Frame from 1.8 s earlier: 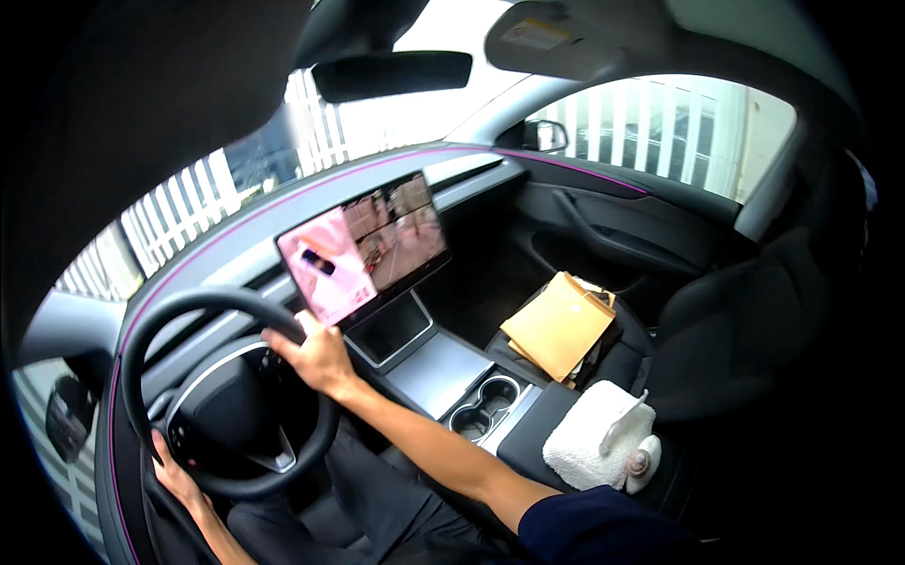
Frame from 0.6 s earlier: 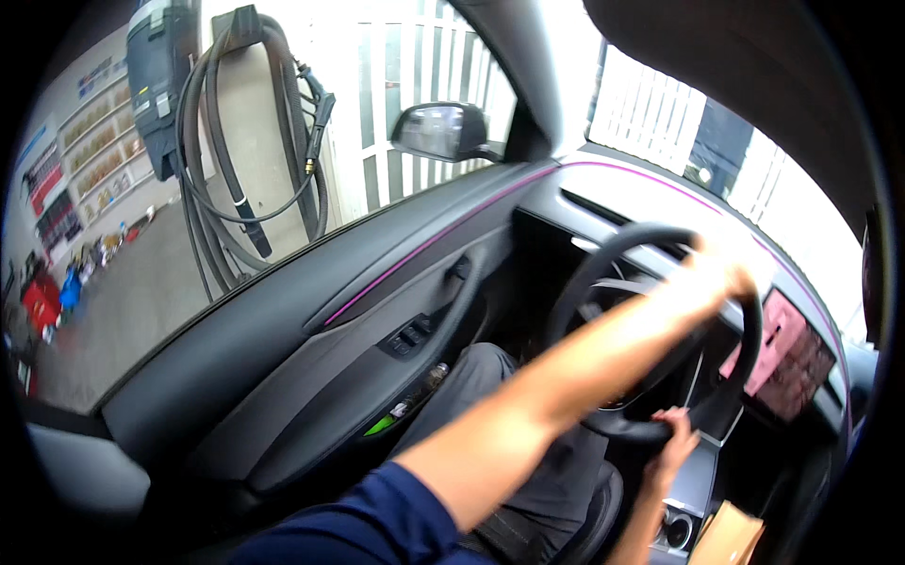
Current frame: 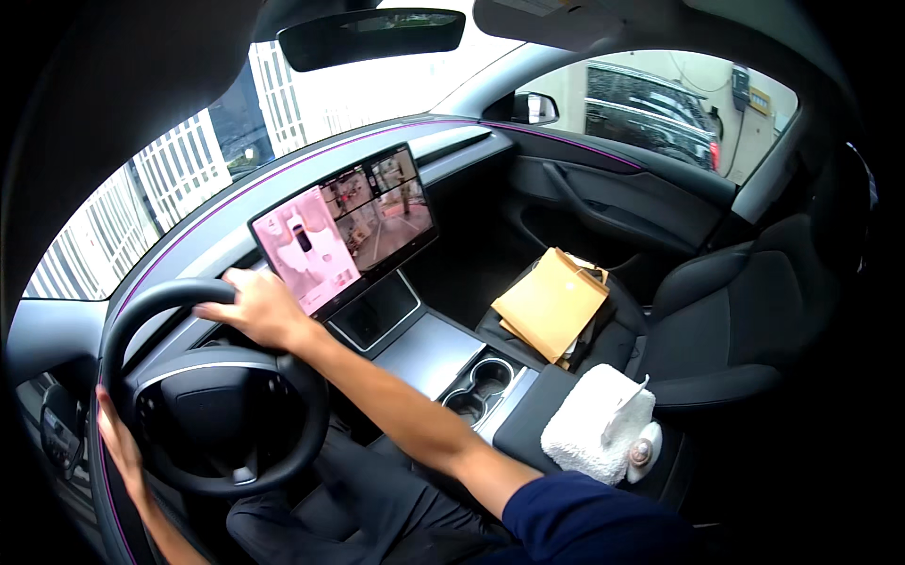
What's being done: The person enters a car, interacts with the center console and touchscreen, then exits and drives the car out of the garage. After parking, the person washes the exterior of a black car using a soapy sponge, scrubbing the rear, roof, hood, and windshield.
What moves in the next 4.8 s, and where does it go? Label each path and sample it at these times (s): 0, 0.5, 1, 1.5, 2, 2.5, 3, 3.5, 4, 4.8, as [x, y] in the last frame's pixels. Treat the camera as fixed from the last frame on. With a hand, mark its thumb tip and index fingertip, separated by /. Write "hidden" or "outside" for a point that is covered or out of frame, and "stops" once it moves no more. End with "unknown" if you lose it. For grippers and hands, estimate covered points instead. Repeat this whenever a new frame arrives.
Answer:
black steering wheel: [215, 393] [204, 416] [228, 387] [254, 370] [226, 403] [218, 393] [223, 389] [232, 387] [228, 389] [252, 403]
left hand: [103, 387]/[130, 396] [351, 367]/[335, 377] [176, 273]/[173, 269] [359, 332]/[361, 332] [232, 279]/[216, 285] [159, 459]/[178, 452] [102, 354]/[126, 373] [306, 304]/[297, 306] [167, 263]/[171, 301] [173, 267]/[169, 302]
right hand: [204, 318]/[235, 305] [253, 494]/[240, 484] [322, 388]/[322, 383] [268, 473]/[272, 464] [312, 423]/[314, 418] [174, 320]/[184, 290] [275, 336]/[289, 332] [288, 481]/[275, 479] [331, 401]/[328, 399] [362, 384]/[359, 382]

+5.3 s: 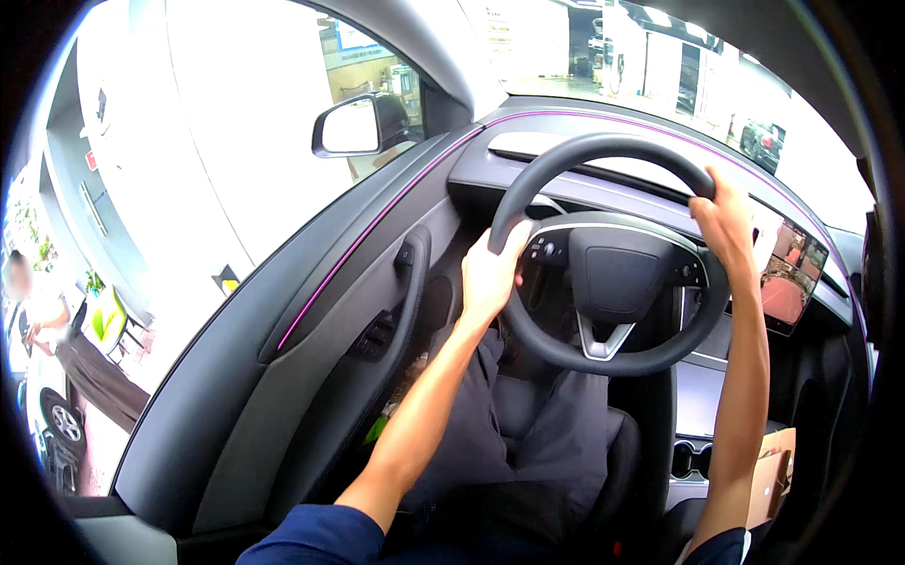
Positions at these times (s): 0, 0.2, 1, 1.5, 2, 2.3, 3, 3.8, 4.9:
black steering wheel: [612, 260] [598, 257] [598, 257] [607, 261] [589, 269] [598, 268] [602, 275] [585, 271] [569, 264]
left hand: [526, 227]/[521, 240] [501, 247]/[504, 256] [496, 226]/[495, 242] [510, 240]/[509, 250] [535, 352]/[532, 345] [541, 358]/[540, 353] [529, 363]/[530, 355] [509, 355]/[514, 348] [533, 363]/[533, 360]
right hand: [701, 202]/[701, 177] [675, 188]/[681, 154] [694, 288]/[687, 300] [710, 292]/[697, 302] [688, 316]/[683, 314] [693, 286]/[702, 270] [704, 284]/[694, 248] [671, 335]/[634, 333] [703, 275]/[712, 261]

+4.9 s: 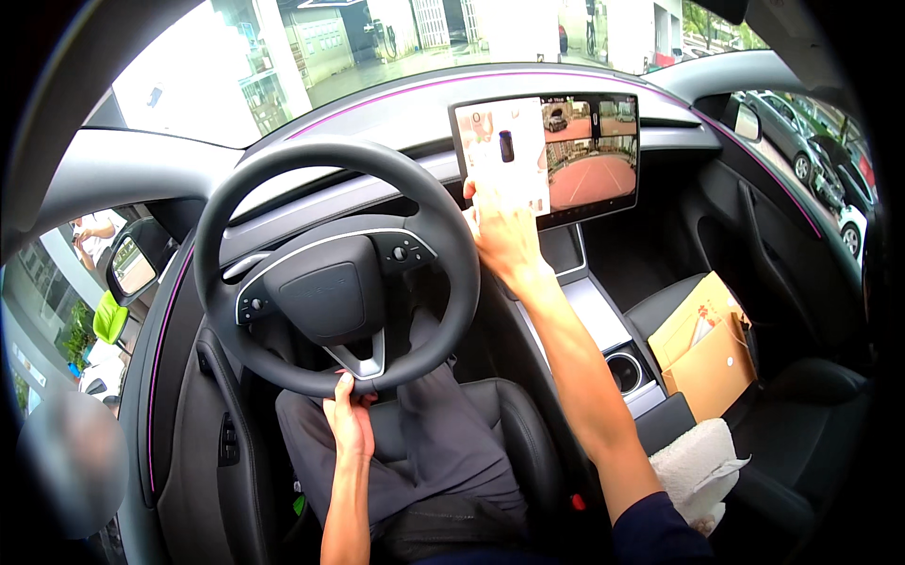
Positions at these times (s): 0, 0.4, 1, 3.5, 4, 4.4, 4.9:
driver's car door: [184, 431] [184, 431] [184, 431] [161, 487] [147, 529] [125, 549] [113, 536]
left hand: [345, 375]/[351, 371] [349, 376]/[352, 370] [354, 373]/[358, 368] [204, 501]/[194, 498] [209, 479]/[204, 479] [122, 550]/[125, 555] [103, 516]/[108, 512]
right hand: [472, 209]/[474, 190] [490, 206]/[487, 192] [503, 209]/[497, 198] [140, 459]/[119, 460] [131, 534]/[108, 527] [133, 542]/[104, 523] [116, 528]/[99, 506]

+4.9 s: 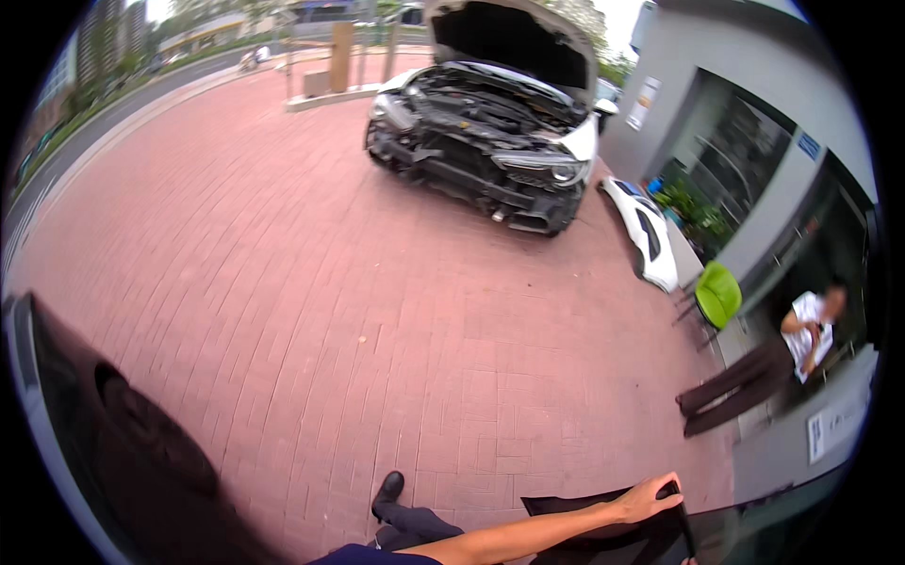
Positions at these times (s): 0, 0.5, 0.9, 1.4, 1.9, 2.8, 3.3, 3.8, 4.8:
driver's car door: [658, 537] outside hidden hidden hidden hidden hidden hidden hidden
left hand: [683, 512]/[679, 506] outside outside [593, 459]/[588, 460] [687, 508]/[684, 510] [748, 550]/[746, 551] unknown
right hand: outside outside outside [704, 526]/[707, 526] outside unknown

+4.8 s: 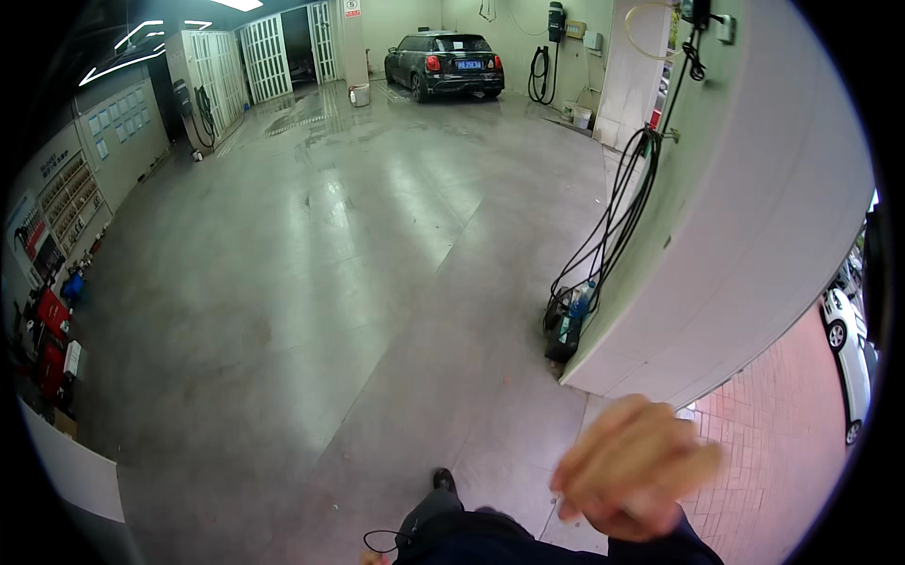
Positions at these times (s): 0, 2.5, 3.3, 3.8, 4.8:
olive-yellow sponge: hidden hidden [573, 97] [574, 112] [552, 87]
left hand: [374, 541]/[379, 546] [500, 94]/[500, 95] [545, 91]/[545, 91] [578, 116]/[576, 115] [551, 88]/[550, 89]
right hand: [581, 495]/[579, 501] [537, 125]/[538, 127] [568, 101]/[569, 102] [579, 119]/[580, 120] [577, 91]/[575, 93]

